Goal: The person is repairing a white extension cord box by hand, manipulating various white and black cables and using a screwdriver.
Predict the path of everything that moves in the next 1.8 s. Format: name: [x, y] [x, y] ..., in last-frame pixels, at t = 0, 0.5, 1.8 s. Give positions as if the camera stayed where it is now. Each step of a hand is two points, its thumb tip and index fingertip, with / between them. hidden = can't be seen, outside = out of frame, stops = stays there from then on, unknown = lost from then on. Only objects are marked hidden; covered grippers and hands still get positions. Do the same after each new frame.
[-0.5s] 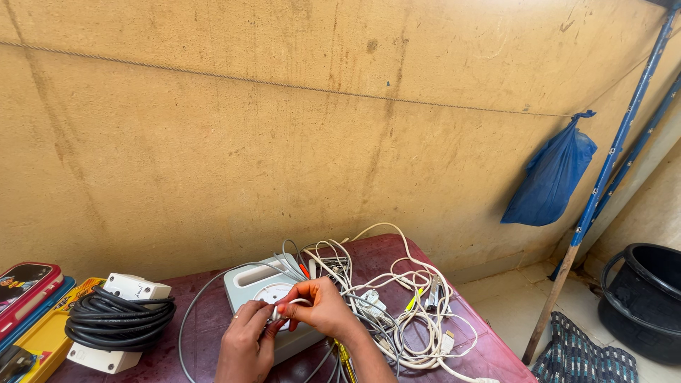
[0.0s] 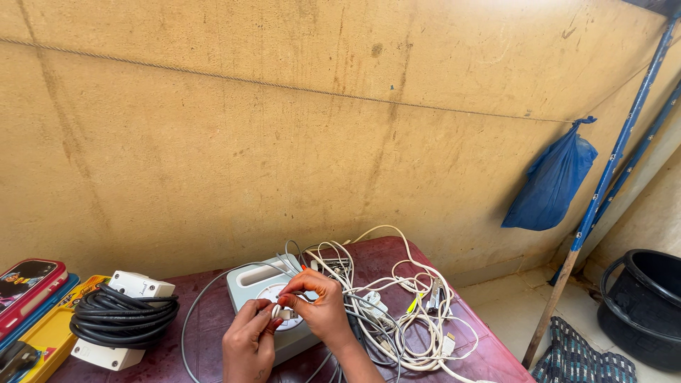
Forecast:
white extension cable: [283, 306] [265, 301] [265, 298]
left hand: [275, 318]/[278, 306] [258, 309]/[266, 306] [259, 320]/[258, 305]
right hand: [279, 298]/[285, 294] [263, 315]/[258, 285] [255, 307]/[266, 310]

